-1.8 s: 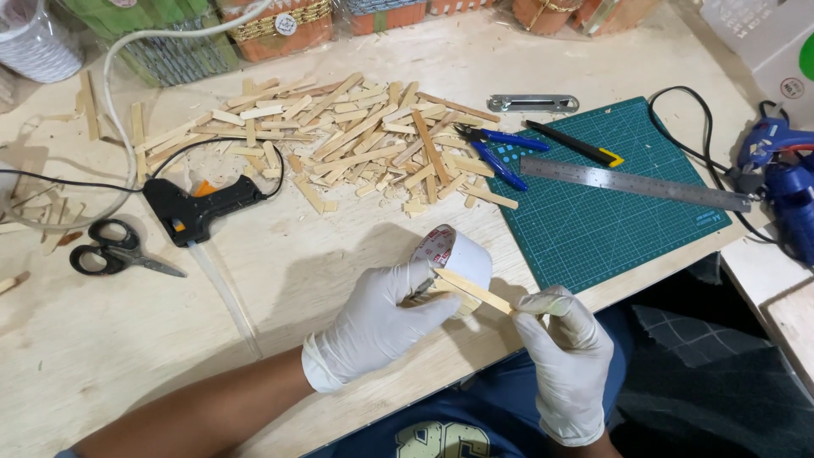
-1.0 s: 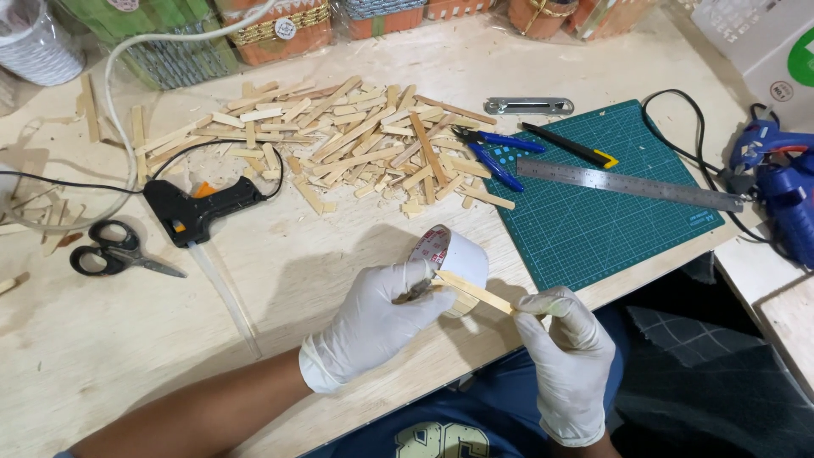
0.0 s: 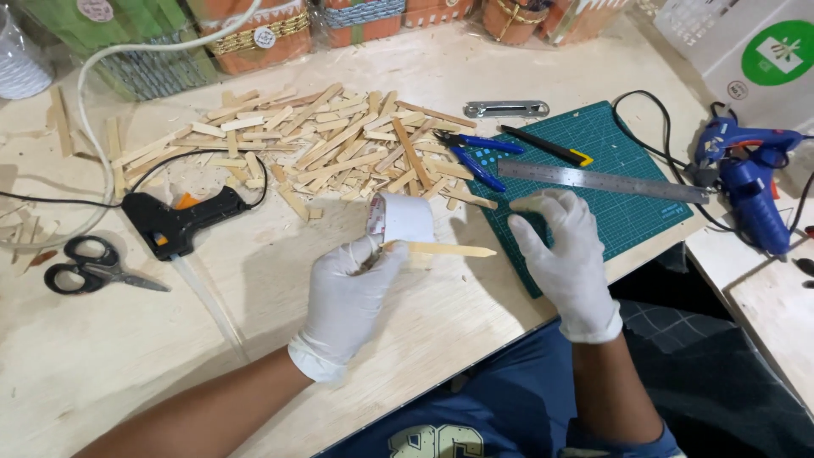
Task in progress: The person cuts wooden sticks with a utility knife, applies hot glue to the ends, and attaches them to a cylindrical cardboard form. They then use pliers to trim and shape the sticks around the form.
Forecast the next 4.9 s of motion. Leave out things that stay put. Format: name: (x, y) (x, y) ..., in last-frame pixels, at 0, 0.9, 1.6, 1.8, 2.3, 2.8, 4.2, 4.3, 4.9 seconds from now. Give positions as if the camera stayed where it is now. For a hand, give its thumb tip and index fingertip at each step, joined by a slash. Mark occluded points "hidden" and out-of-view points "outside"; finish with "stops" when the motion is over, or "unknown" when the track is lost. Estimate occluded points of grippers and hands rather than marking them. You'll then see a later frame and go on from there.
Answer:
white cardboard ring form: (399, 229) (392, 221) (406, 226) (411, 237) (416, 246) (415, 250) (414, 252) (419, 252) (399, 248)
pointed wooden stick: (440, 248) (431, 238) (456, 256) (464, 272) (467, 278) (465, 281) (463, 279) (468, 279) (551, 234)
blue-handled cutting pliers: (473, 151) (509, 158) (463, 310) (454, 313) (465, 312) (466, 316) (471, 320) (477, 318) (549, 264)
left hand: (408, 244)/(403, 229) (401, 238)/(399, 222) (408, 268)/(409, 251) (415, 285)/(413, 272) (418, 290)/(418, 290) (421, 291)/(418, 302) (419, 294)/(424, 284) (428, 295)/(431, 276) (437, 288)/(414, 289)
right hand: (514, 218)/(517, 210) (513, 172)/(517, 149) (469, 340)/(441, 322) (471, 332)/(438, 320) (477, 333)/(448, 317) (471, 332)/(450, 329) (461, 325)/(456, 330) (468, 327)/(456, 333) (542, 281)/(513, 281)

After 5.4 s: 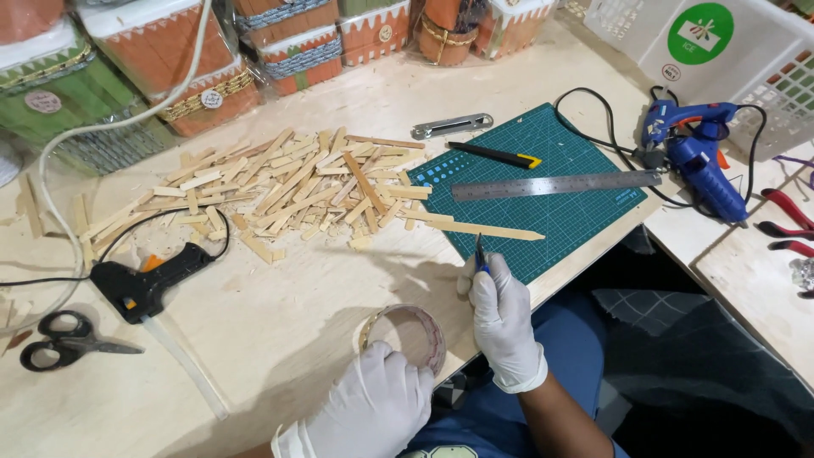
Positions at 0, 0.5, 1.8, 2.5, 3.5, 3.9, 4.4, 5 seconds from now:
pointed wooden stick: (485, 230) (451, 185) (417, 217) (410, 215) (416, 230) (395, 201) (418, 227) (415, 231)
blue-handled cutting pliers: (482, 261) (459, 219) (441, 250) (489, 256) (451, 244) (445, 240) (453, 260) (454, 264)
left hand: (410, 371)/(406, 390) (416, 244)/(390, 160) (387, 230)/(388, 222) (390, 229)/(389, 224) (422, 240)/(419, 235) (387, 225)/(394, 233) (397, 239)/(408, 235) (404, 238)/(410, 240)
right hand: (481, 276)/(465, 280) (456, 237)/(462, 218) (428, 264)/(440, 223) (464, 249)/(476, 226) (419, 255)/(417, 251) (435, 254)/(431, 241) (441, 262)/(438, 256) (443, 267)/(441, 261)

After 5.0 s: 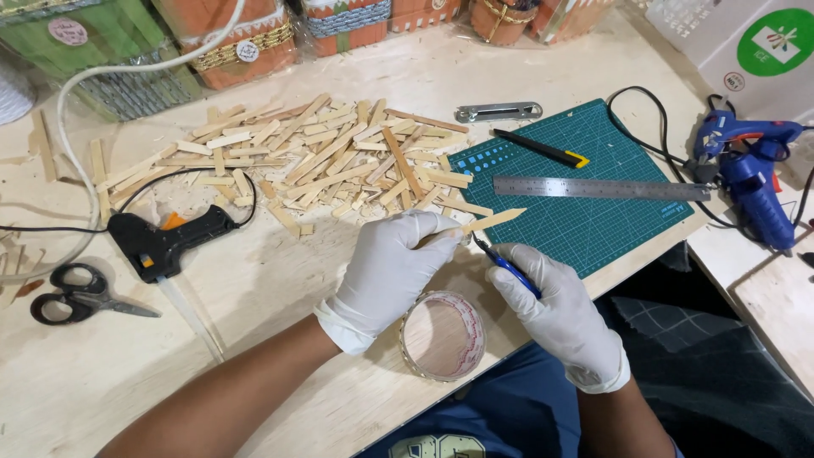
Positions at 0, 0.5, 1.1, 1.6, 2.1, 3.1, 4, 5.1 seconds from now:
pointed wooden stick: (473, 226) (477, 229) (481, 236) (482, 238) (485, 239) stops
left hand: (461, 233)/(466, 235) (462, 239)/(467, 242) (467, 244)/(472, 237) (471, 248)/(475, 242) (475, 249)/(480, 248) (473, 246)/(479, 236) (472, 253)/(478, 244) (478, 251)/(478, 245)
right hand: (494, 267)/(487, 259) (494, 270)/(488, 265) (500, 274)/(488, 268) (502, 276)/(492, 276) (505, 278)/(494, 274) (499, 278)/(494, 285) (507, 283)/(494, 283) (505, 278)/(495, 295)

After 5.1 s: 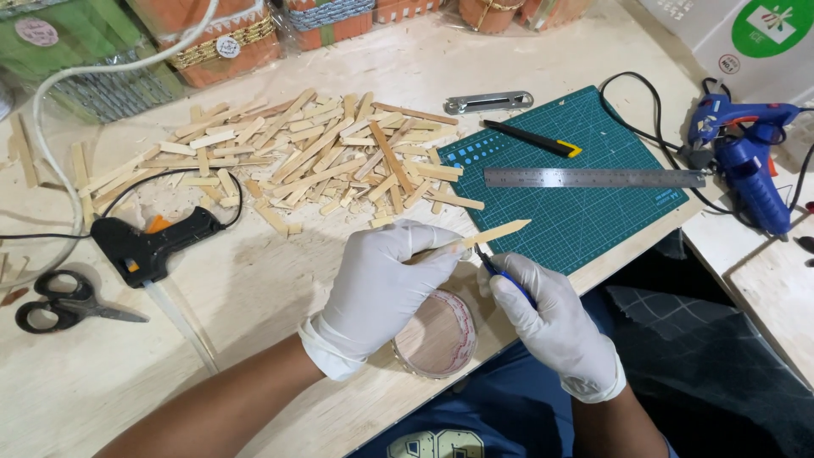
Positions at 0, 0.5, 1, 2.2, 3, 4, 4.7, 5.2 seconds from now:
pointed wooden stick: (473, 240) (473, 241) (472, 243) (476, 247) (477, 247) (470, 238) (432, 183) (429, 178)
blue-handled cutting pliers: (500, 274) (499, 274) (499, 274) (501, 277) (502, 280) (494, 276) (495, 118) (492, 125)
left hand: (464, 247)/(465, 241) (463, 248)/(467, 239) (464, 249)/(467, 236) (459, 260)/(468, 248) (457, 263)/(469, 250) (451, 252)/(459, 238) (419, 194)/(427, 201) (413, 189)/(419, 197)
right hand: (493, 273)/(484, 291) (493, 273)/(484, 293) (494, 274)/(482, 296) (500, 287)/(482, 294) (499, 291)/(485, 298) (481, 285)/(481, 282) (445, 160)/(456, 131) (442, 153)/(453, 129)

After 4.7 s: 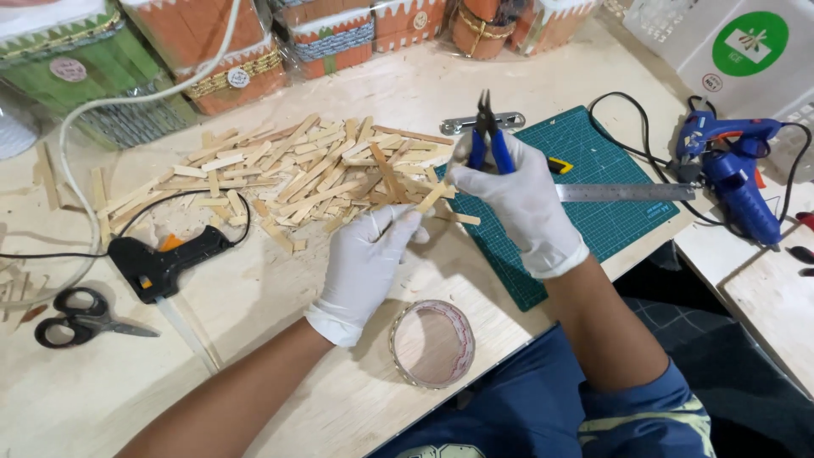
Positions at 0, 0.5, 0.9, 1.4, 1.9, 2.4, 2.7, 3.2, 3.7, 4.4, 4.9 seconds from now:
pointed wooden stick: (430, 198) (428, 194) (415, 184) (432, 202) (436, 206) (436, 209) (438, 209) (441, 213) (428, 204) (398, 191) (400, 195)
blue-handled cutting pliers: (487, 137) (485, 144) (465, 213) (459, 235) (460, 239) (461, 240) (462, 243) (466, 246) (456, 234) (470, 242) (442, 148)
left hand: (418, 209)/(425, 215) (413, 205)/(418, 212) (403, 207)/(404, 206) (418, 225)/(422, 223) (420, 227)/(422, 212) (422, 229)/(422, 213) (420, 231)/(421, 213) (425, 232)/(427, 215) (412, 221)/(413, 209) (382, 207)/(396, 206) (389, 211)/(399, 212)
right hand: (442, 177)/(451, 150) (439, 171)/(450, 148) (466, 222)/(462, 216) (453, 238)/(446, 247) (452, 243)/(445, 242) (453, 243)/(445, 242) (449, 244)/(445, 254) (453, 243)/(459, 256) (443, 247)/(453, 231) (461, 256)/(455, 238) (400, 170)/(413, 155)

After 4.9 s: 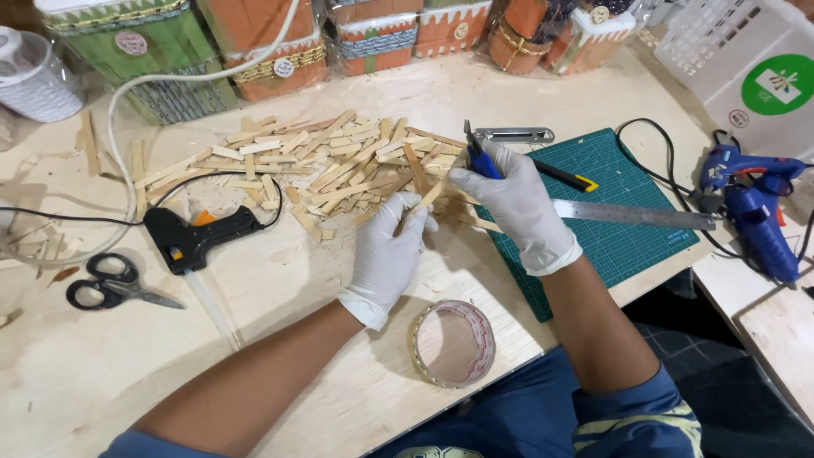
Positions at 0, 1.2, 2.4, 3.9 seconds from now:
pointed wooden stick: (432, 195) (429, 211) (470, 179) (410, 188)
blue-handled cutting pliers: (478, 154) (474, 206) (527, 149) (470, 176)
left hand: (422, 209)/(431, 211) (425, 217)/(431, 218) (454, 240)/(454, 238) (421, 188)/(416, 178)
right hand: (435, 171)/(448, 158) (441, 200)/(445, 187) (475, 160)/(485, 155) (461, 174)/(453, 181)

